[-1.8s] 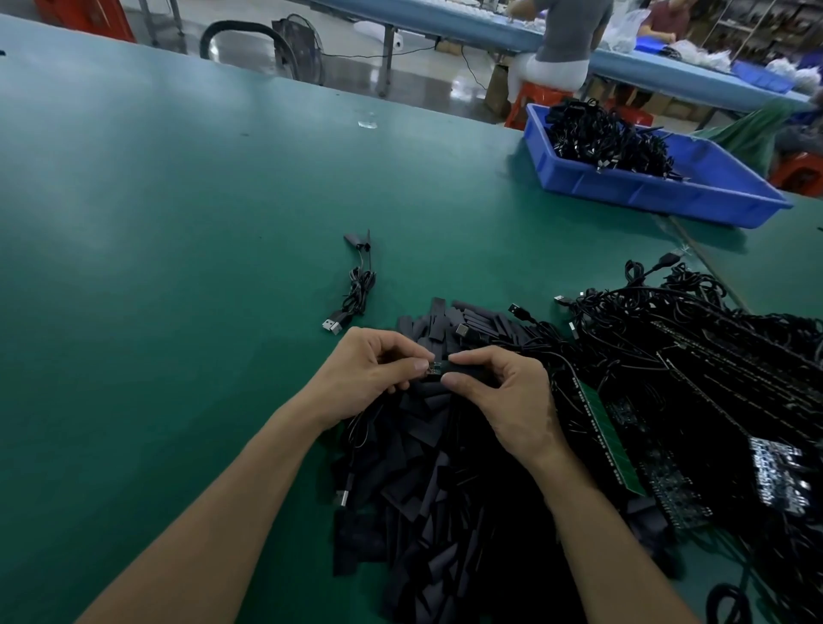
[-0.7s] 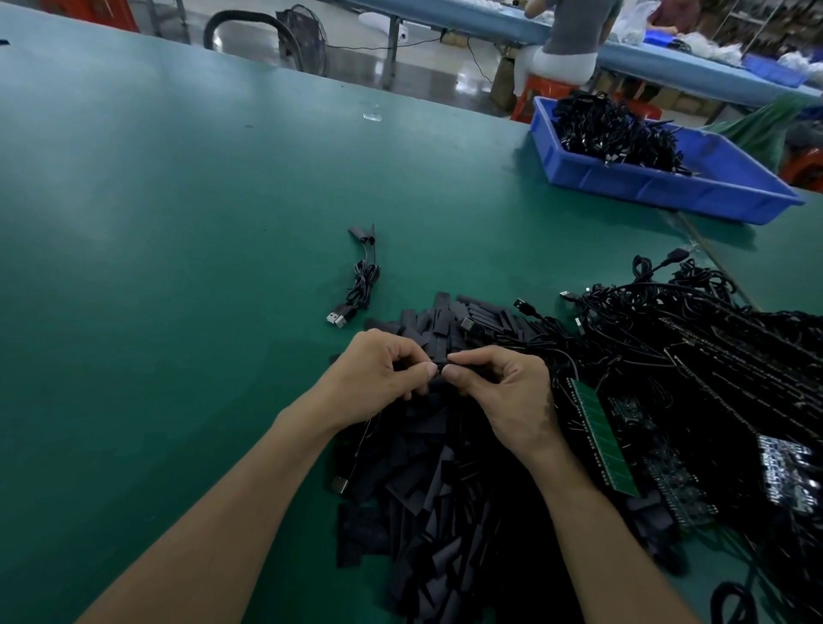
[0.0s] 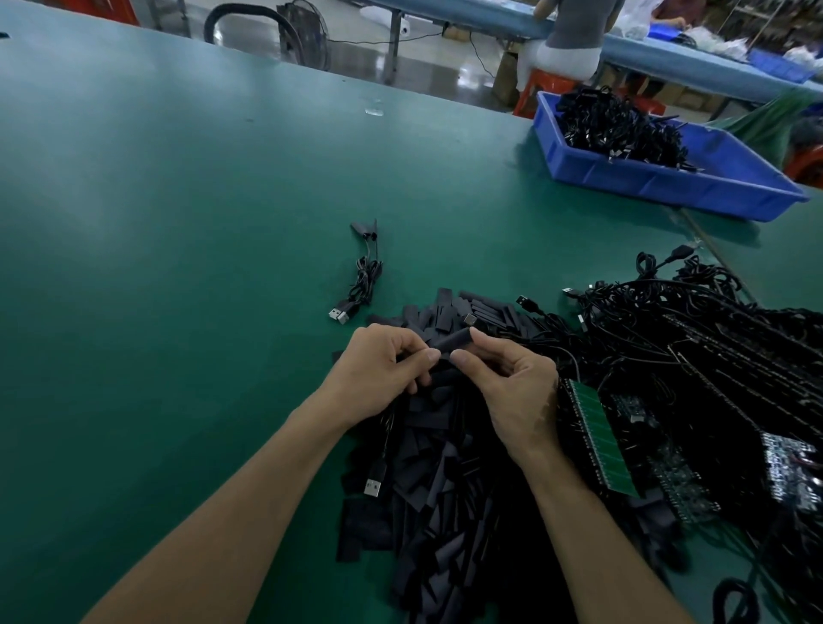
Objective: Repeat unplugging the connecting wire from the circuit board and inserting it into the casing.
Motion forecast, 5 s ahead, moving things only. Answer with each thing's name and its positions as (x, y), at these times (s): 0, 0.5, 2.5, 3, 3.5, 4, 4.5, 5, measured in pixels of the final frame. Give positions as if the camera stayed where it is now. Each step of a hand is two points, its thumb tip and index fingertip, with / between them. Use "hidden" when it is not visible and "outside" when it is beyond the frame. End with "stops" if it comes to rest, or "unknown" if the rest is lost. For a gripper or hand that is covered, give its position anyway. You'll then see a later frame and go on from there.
black USB cable with small circuit module: (387, 425) (390, 398) (430, 296) (430, 296) (430, 296) (430, 298) (441, 292) (434, 254)
black sleeve casing: (453, 341) (451, 299) (442, 257) (442, 257) (442, 257) (443, 257) (423, 259) (451, 223)
green circuit board strip with cables: (602, 437) (602, 437) (602, 447) (630, 458) (594, 410) (563, 368) (557, 378) (559, 376)
left hand: (436, 351)/(428, 372) (429, 312)/(427, 330) (544, 402)/(581, 412) (595, 431)/(600, 422) (532, 348)/(522, 356) (408, 320)/(399, 298) (446, 309)/(419, 317) (427, 259)/(425, 265)
right hand: (450, 356)/(469, 325) (464, 336)/(476, 322) unknown

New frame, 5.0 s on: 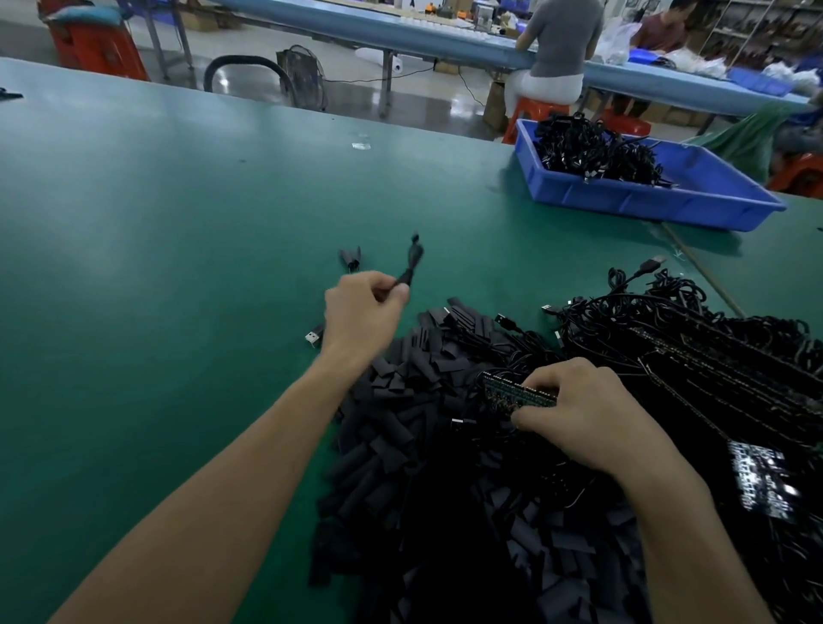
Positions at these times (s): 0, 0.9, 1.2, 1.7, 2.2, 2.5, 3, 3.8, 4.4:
black USB cable with small circuit module: (401, 280) (325, 295) stops
black sleeve casing: (415, 251) (323, 256) stops
green circuit board strip with cables: (518, 394) (516, 383) (515, 386) (536, 367) (562, 438) hidden hidden (485, 438) (485, 438)
black USB cable with small circuit module: hidden hidden (477, 411) (480, 367) (404, 345) (405, 353) (403, 358) stops
black sleeve casing: hidden hidden hidden hidden hidden hidden (459, 365) (469, 343) (465, 344)
left hand: (400, 285)/(399, 290) (503, 372)/(494, 367) (506, 366)/(499, 373) (488, 319)/(498, 337) (389, 263)/(416, 250) (403, 303)/(415, 292) (404, 321)/(427, 321) (420, 352)/(421, 342) (418, 351)/(422, 347)
right hand: (506, 408)/(509, 408) (496, 384)/(497, 374) (514, 379)/(501, 373) (538, 356)/(533, 346) (550, 389)/(504, 389) (485, 334)/(463, 331) (445, 374)/(454, 358) (453, 348)/(457, 331) (447, 350)/(453, 330)

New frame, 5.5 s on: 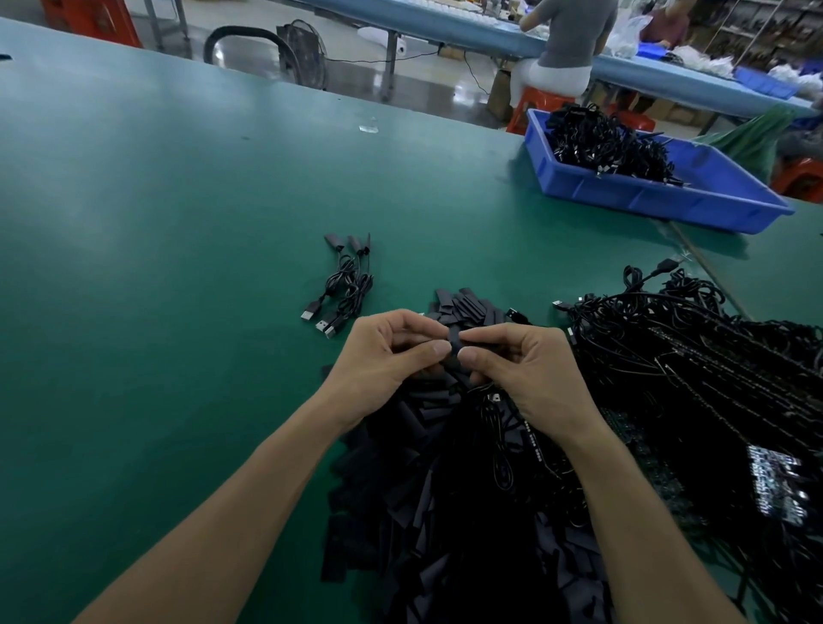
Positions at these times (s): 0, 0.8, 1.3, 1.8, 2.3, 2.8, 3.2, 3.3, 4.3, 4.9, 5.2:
green circuit board strip with cables: (534, 440) (534, 440) (534, 440) (534, 440) (534, 440) (534, 440) (534, 440) (534, 440) (522, 406) (517, 377) (540, 374)
black USB cable with small circuit module: (422, 358) (421, 355) (425, 358) (424, 362) (424, 364) (422, 351) (418, 354) (417, 352) (339, 299) (345, 298) (349, 298)
black sleeve casing: (471, 342) (487, 347) (491, 352) (484, 355) (478, 361) (480, 339) (470, 342) (469, 341) hidden hidden (359, 243)
left hand: (448, 349)/(445, 337) (442, 340)/(448, 355) (445, 345)/(452, 358) (450, 359)/(455, 361) (453, 368)/(457, 360) (452, 370)/(434, 348) (449, 372)/(427, 355) (451, 370)/(428, 355) (340, 245)/(341, 251) (393, 260)/(392, 242) (512, 357)/(497, 356)
right hand: (457, 355)/(460, 334) (468, 353)/(472, 330) (472, 359)/(474, 334) (466, 360)/(467, 342) (463, 365)/(463, 349) (470, 347)/(488, 312) (460, 350)/(470, 314) (465, 346)/(470, 315) (497, 422)/(489, 370) (507, 372)/(505, 369) (514, 361)/(511, 359)

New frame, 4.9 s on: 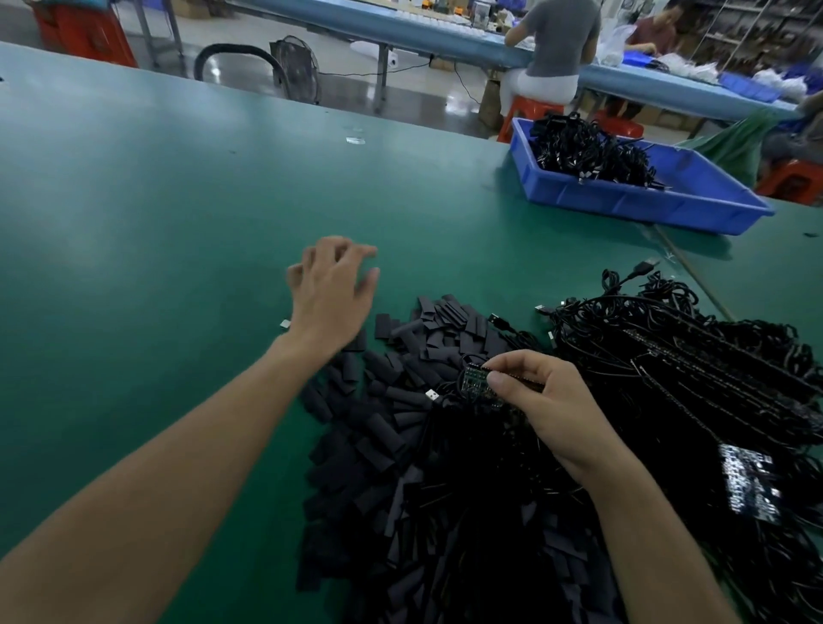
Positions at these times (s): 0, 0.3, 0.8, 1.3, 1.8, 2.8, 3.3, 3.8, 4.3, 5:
green circuit board strip with cables: (484, 383) (508, 380) (516, 379) (546, 352) (542, 353) (525, 479) (547, 548) stops
black USB cable with small circuit module: hidden hidden (480, 412) (478, 359) (456, 363) (410, 331) (402, 338) (399, 353) (394, 382) (397, 390)
black sleeve casing: hidden hidden hidden hidden hidden hidden (469, 365) (482, 334) (478, 336) (474, 347)
left hand: (372, 269)/(371, 252) (488, 363)/(474, 362) (487, 363)/(482, 372) (471, 307)/(480, 314) (453, 313)/(445, 321) (406, 296)/(429, 280) (403, 313)/(414, 306) (409, 308)/(412, 295) (425, 344)/(432, 331) (428, 348)/(433, 346)
right hand: (484, 378)/(481, 375) (490, 367)/(486, 365) (491, 366)/(485, 363) (534, 323)/(531, 327) (511, 338)/(515, 334) (458, 439)/(476, 461) (458, 374)/(459, 353) (485, 346)/(489, 345) (464, 346)/(464, 322) (461, 357)/(461, 333)

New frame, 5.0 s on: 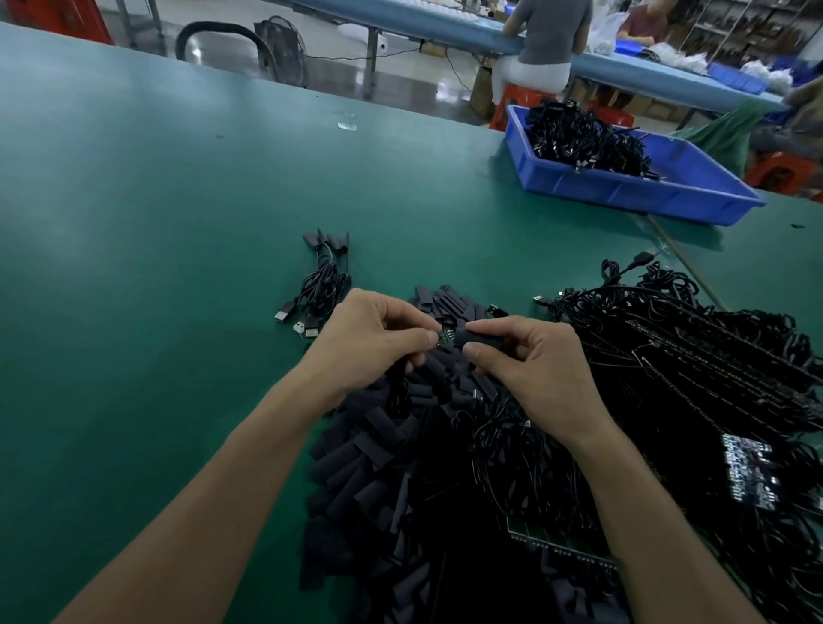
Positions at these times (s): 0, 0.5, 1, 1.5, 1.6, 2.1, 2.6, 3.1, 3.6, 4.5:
black USB cable with small circuit module: (399, 382) (402, 376) (409, 331) (412, 339) (415, 338) (416, 339) (422, 340) (415, 337) (417, 344) (413, 344)
black sleeve casing: (477, 338) (470, 351) (483, 343) (484, 349) (487, 350) (486, 351) (488, 354) (488, 355) (488, 358) (475, 356)
left hand: (430, 339)/(435, 338) (436, 351)/(438, 342) (442, 352)/(433, 325) (444, 351)/(443, 343) (447, 350)/(451, 331) (444, 351)/(447, 326) (449, 353)/(457, 328) (447, 358)/(440, 323) (449, 361)/(439, 333) (447, 363)/(431, 337)
right hand: (464, 348)/(464, 324) (456, 366)/(454, 338) (473, 348)/(472, 331) (469, 354)/(468, 334) (470, 351)/(471, 333) (470, 352)/(471, 336) (471, 357)/(471, 344) (474, 355)/(472, 341) (473, 360)/(471, 346) (460, 359)/(463, 336)

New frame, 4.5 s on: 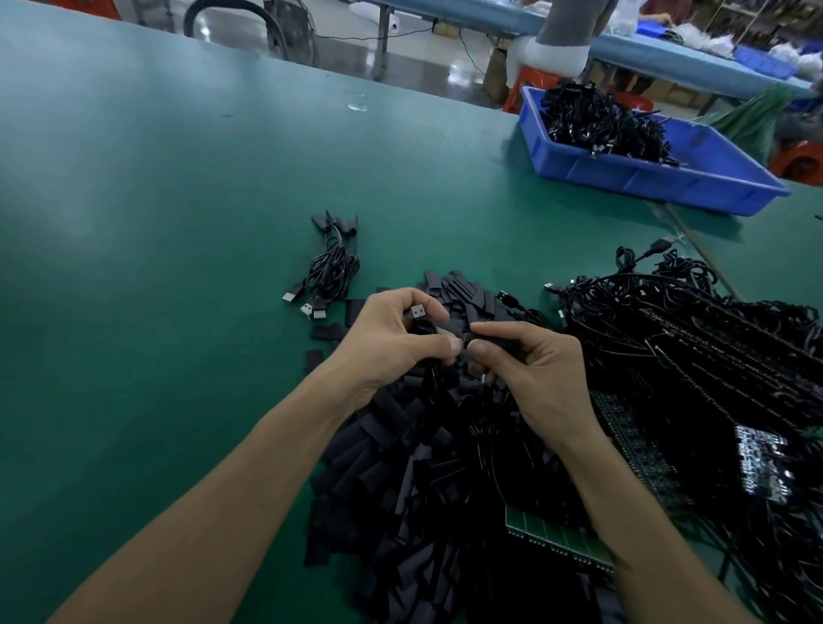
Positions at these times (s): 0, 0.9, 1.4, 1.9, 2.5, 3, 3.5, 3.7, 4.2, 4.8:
green circuit board strip with cables: (558, 539) (558, 539) (558, 539) (558, 539) (563, 467) (567, 418) (501, 390) (514, 373) (534, 354) (568, 358)
black USB cable with small circuit module: (422, 328) (421, 336) (423, 336) (448, 281) (326, 252) (318, 260) stops
black sleeve casing: (486, 341) (478, 323) (479, 324) (486, 264) (341, 225) (324, 222) stops
black USB cable with small circuit module: hidden hidden hidden hidden hidden hidden hidden hidden (483, 384) (473, 344)
left hand: (455, 349)/(440, 322) (457, 357)/(433, 330) (460, 357)/(436, 329) (452, 317)/(441, 298) (307, 241)/(313, 241) (296, 251)/(298, 242) (360, 260)/(361, 255) (495, 345)/(485, 336) (506, 347)/(498, 353) (464, 293)/(486, 312)
right hand: (470, 345)/(473, 322) (468, 327)/(480, 299) (474, 331)/(486, 303) (495, 290)/(515, 260) (482, 543)/(433, 425) (527, 374)/(511, 359) (478, 355)/(485, 357) (502, 330)/(502, 335) (511, 345)/(504, 345) (556, 337)/(554, 339)

